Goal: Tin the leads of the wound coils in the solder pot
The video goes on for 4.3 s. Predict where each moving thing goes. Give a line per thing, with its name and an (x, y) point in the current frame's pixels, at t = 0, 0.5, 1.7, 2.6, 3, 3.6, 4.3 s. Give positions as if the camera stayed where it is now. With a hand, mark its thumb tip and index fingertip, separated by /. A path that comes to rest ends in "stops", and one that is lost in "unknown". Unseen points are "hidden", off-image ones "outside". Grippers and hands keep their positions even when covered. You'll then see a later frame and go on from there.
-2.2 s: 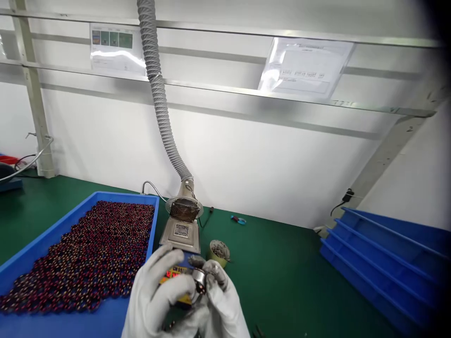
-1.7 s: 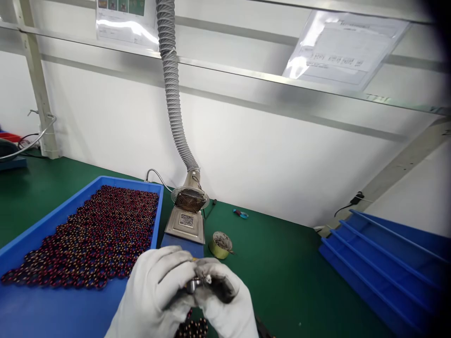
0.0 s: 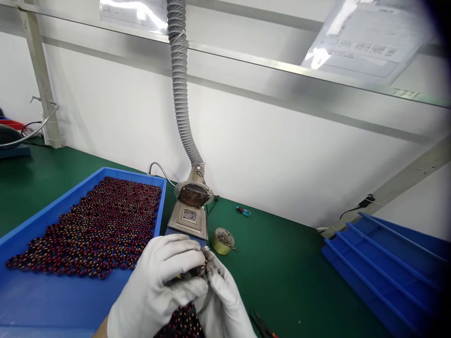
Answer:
wound coil with metal ring: (202, 269) (194, 268) (193, 274) (188, 279) (193, 279) (203, 268) (197, 276)
left hand: (199, 280)/(205, 258) (190, 276)/(198, 258) (196, 280)/(202, 265) (172, 254)/(177, 263) (182, 278)/(191, 282) (172, 266)/(178, 263) (194, 265)/(195, 254)
right hand: (205, 269)/(200, 250) (199, 266)/(196, 254) (207, 269)/(198, 255) (198, 276)/(192, 256) (202, 276)/(193, 252) (191, 274)/(208, 263) (198, 282)/(203, 286)

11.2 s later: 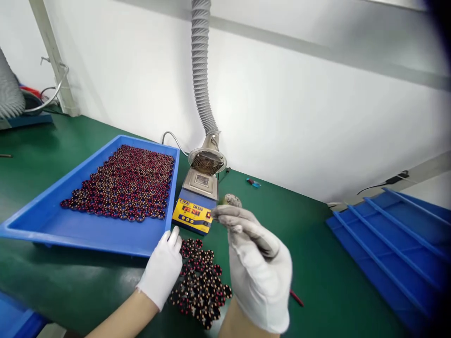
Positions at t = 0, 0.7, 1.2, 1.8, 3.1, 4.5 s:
wound coil with metal ring: hidden (225, 211) (215, 217) (213, 207) (203, 207) (200, 205)
left hand: (177, 255)/(183, 250) (219, 215)/(226, 195) (209, 221)/(222, 213) (201, 208)/(212, 195) (206, 213)/(215, 199) (195, 200)/(202, 203)
right hand: (231, 233)/(227, 229) (233, 200)/(217, 193) (212, 218)/(217, 215) (212, 208)/(211, 197) (212, 206)/(209, 195) (210, 203)/(203, 192)

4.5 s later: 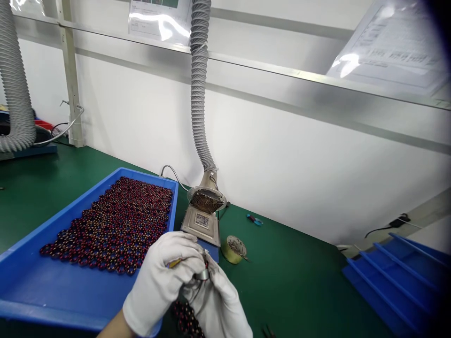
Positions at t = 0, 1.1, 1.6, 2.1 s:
left hand: (198, 263)/(206, 268) (187, 265)/(201, 269) (207, 256)/(212, 250) (200, 255)/(200, 249)
right hand: (214, 268)/(205, 250) (206, 264)/(205, 253) (197, 281)/(199, 277) (199, 279)/(211, 278)

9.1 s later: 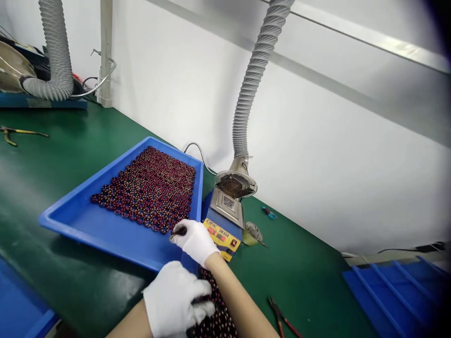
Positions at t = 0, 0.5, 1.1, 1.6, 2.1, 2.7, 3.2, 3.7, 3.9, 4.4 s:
wound coil with metal ring: hidden (194, 337) (301, 281) (292, 265) (290, 268) (276, 257) (272, 249) (280, 254) (276, 256) (280, 253)
left hand: (209, 304)/(204, 298) outside/(203, 323) (302, 297)/(302, 284) (288, 272)/(297, 251) (288, 269)/(295, 259) (277, 261)/(294, 248) (267, 249)/(278, 241) (264, 254)/(280, 252) (261, 240)/(270, 238) (271, 241)/(274, 229)
right hand: (175, 237)/(174, 231) (190, 232)/(184, 222) (312, 267)/(298, 251) (313, 270)/(296, 248) (314, 261)/(304, 260) (283, 259)/(268, 239) (288, 259)/(270, 238) (297, 261)/(277, 239) (294, 263)/(274, 241) (268, 252)/(287, 256)

